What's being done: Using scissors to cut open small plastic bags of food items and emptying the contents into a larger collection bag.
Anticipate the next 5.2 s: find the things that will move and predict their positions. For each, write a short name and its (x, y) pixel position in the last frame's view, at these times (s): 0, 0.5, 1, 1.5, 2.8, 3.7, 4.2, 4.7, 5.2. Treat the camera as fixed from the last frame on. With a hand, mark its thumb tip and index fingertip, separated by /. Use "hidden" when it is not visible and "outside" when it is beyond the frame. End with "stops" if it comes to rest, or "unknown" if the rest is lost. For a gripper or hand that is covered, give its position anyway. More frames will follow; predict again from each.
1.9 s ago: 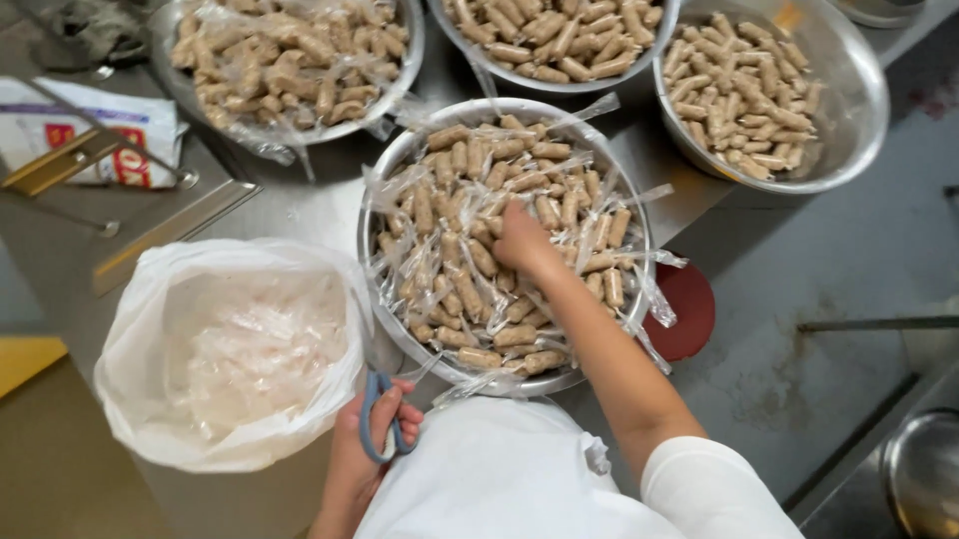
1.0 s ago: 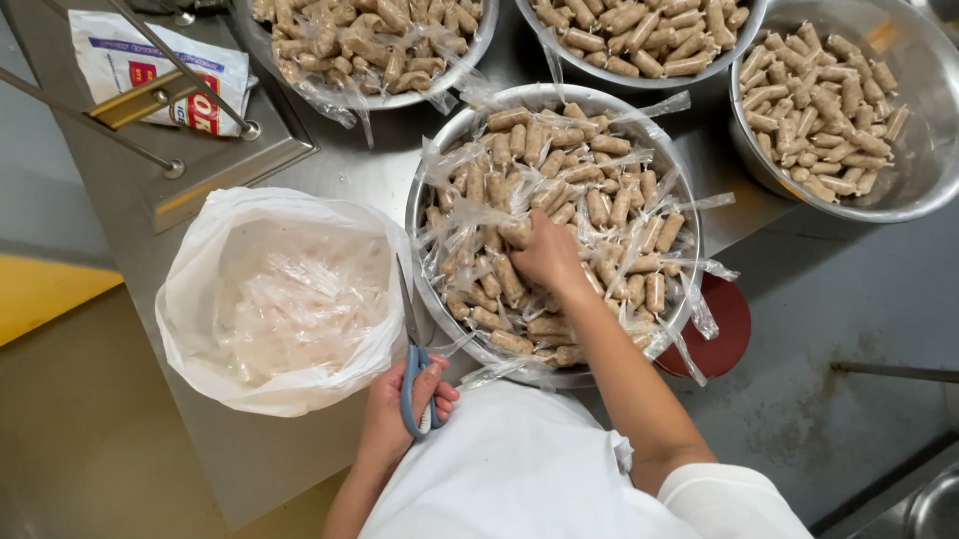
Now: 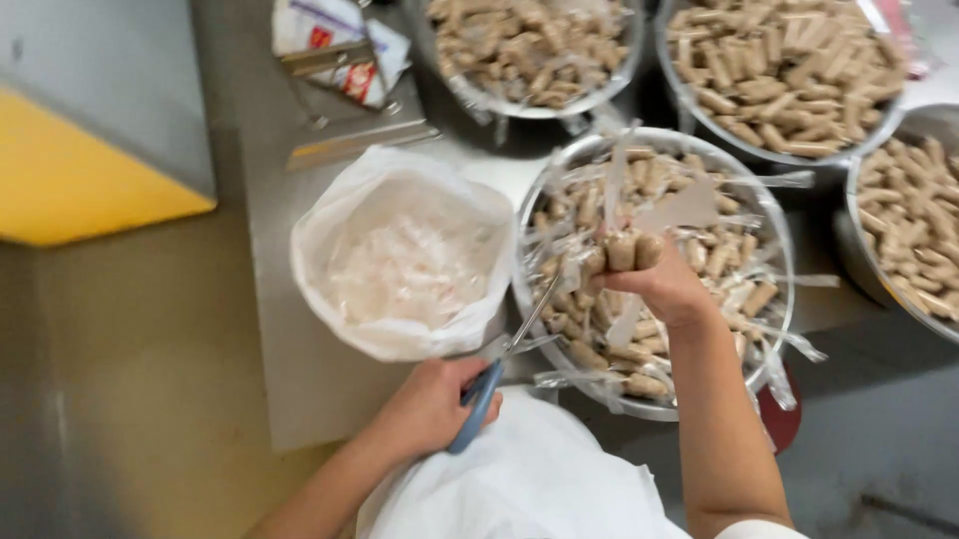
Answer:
blue-handled scissors: (501, 364) (425, 362) (410, 371) (408, 380) (400, 374) (416, 381) (410, 372) (413, 372) (406, 378)
bunch of small plastic-wrapped tan rolls: (622, 253) (479, 273) (463, 274) (474, 260) (445, 282) (446, 219) (443, 239) (444, 246) (455, 258)
left hand: (493, 402)/(474, 407) (442, 401)/(432, 404) (418, 409)/(408, 407) (420, 419)/(416, 416) (414, 404)/(411, 412) (432, 412)/(440, 413) (429, 394)/(438, 399) (431, 388)/(440, 396) (423, 392)/(433, 400)
right hand: (599, 285)/(600, 251) (473, 310)/(469, 266) (469, 301)/(456, 266) (490, 268)/(479, 246) (452, 268)/(437, 264) (431, 215)/(435, 205) (427, 233)/(432, 218) (427, 240)/(435, 228) (444, 252)/(448, 252)

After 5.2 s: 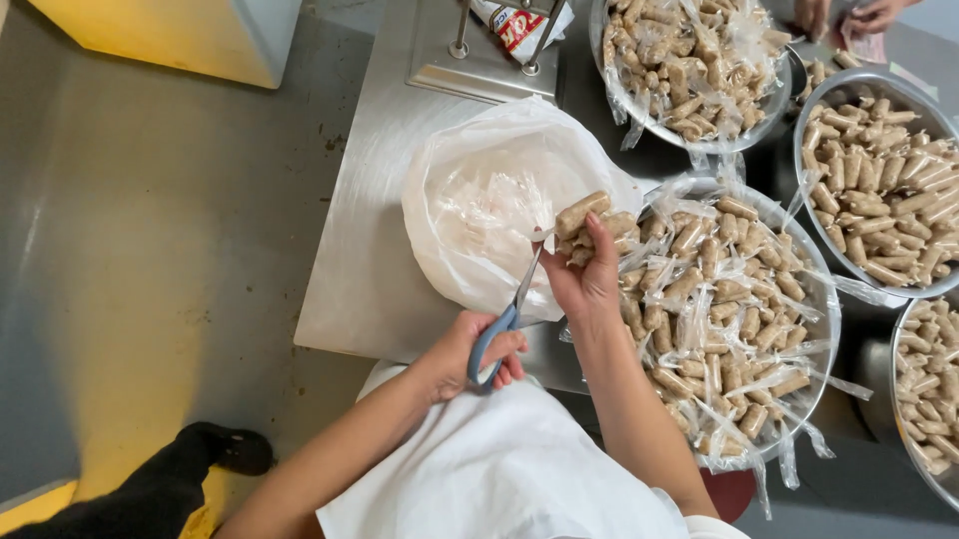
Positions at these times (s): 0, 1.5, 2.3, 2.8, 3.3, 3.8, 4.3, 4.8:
blue-handled scissors: (509, 316) (486, 305) (499, 306) (506, 302) (504, 299) (503, 293) (506, 292) (539, 330)
bunch of small plastic-wrapped tan rolls: hidden (740, 266) (723, 268) (712, 314) (745, 307) (885, 357) (727, 314) (702, 269)
left hand: (526, 335)/(524, 347) (502, 325)/(503, 337) (515, 325)/(513, 339) (521, 323)/(520, 335) (520, 320)/(519, 332) (519, 312)/(518, 325) (522, 315)/(521, 324) (534, 361)/(534, 343)
right hand: (590, 217)/(585, 219) (741, 280)/(729, 264) (725, 283)/(719, 261) (689, 326)/(710, 311) (721, 305)/(731, 312) (884, 360)/(904, 324) (703, 319)/(743, 313) (669, 283)/(697, 243)

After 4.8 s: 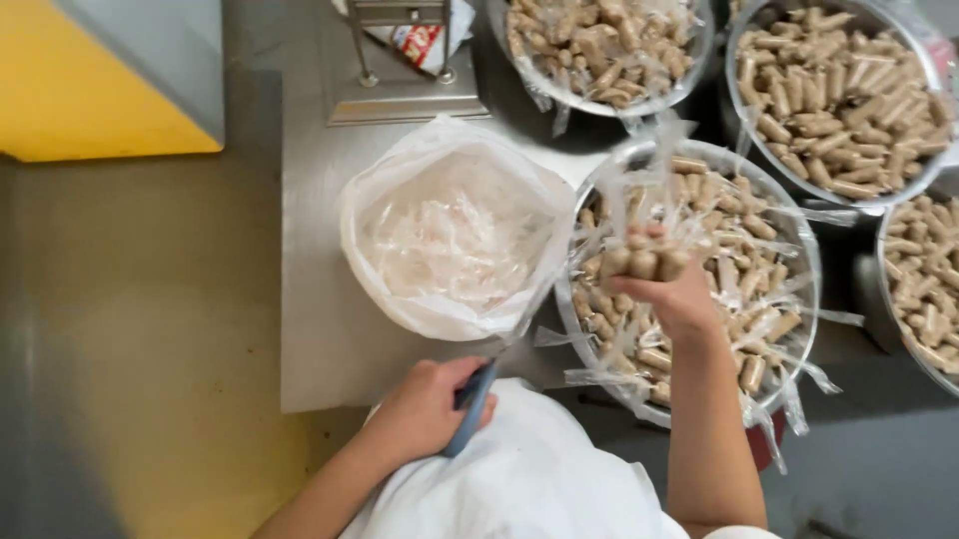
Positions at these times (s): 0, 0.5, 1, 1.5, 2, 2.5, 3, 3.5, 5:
blue-handled scissors: (491, 368) (449, 349) (441, 349) (448, 359) (447, 356) (433, 341) (432, 350) (417, 334) (459, 352)
bunch of small plastic-wrapped tan rolls: (643, 262) (532, 263) (517, 265) (513, 273) (507, 276) (510, 272) (504, 259) (516, 222) (505, 241)
left hand: (491, 404)/(491, 381) (454, 386)/(434, 383) (448, 387)/(427, 390) (449, 404)/(428, 404) (444, 400)/(429, 401) (442, 379)/(433, 386) (441, 389)/(430, 394) (431, 368)/(438, 364) (476, 374)/(482, 383)
right hand: (613, 284)/(633, 235) (524, 297)/(519, 252) (518, 298)/(506, 257) (520, 298)/(502, 262) (515, 302)/(493, 272) (524, 290)/(499, 265) (524, 266)/(504, 256) (497, 253)/(489, 216) (495, 230)/(498, 219)

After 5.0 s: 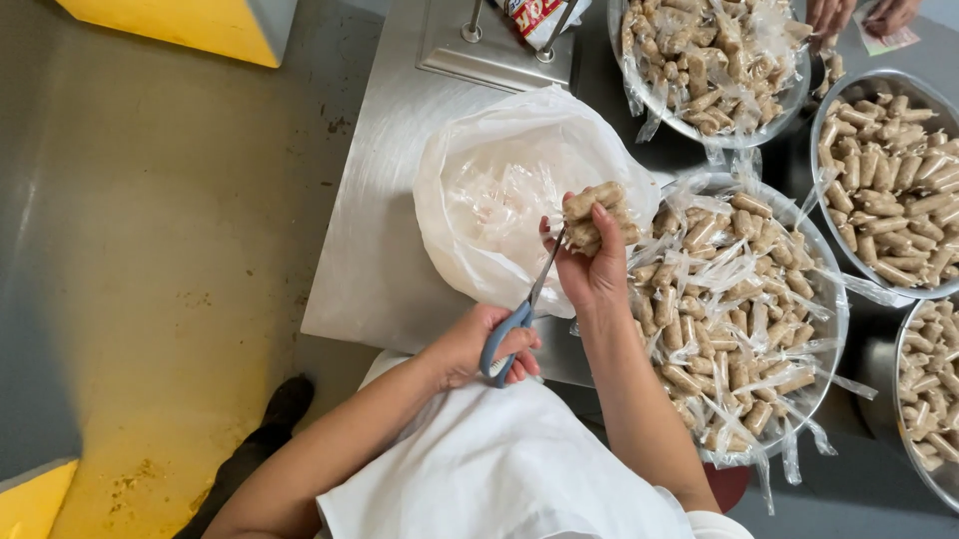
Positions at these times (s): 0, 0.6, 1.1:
right hand: (594, 203)/(593, 195) (596, 208)/(598, 208) (558, 221)/(588, 247)

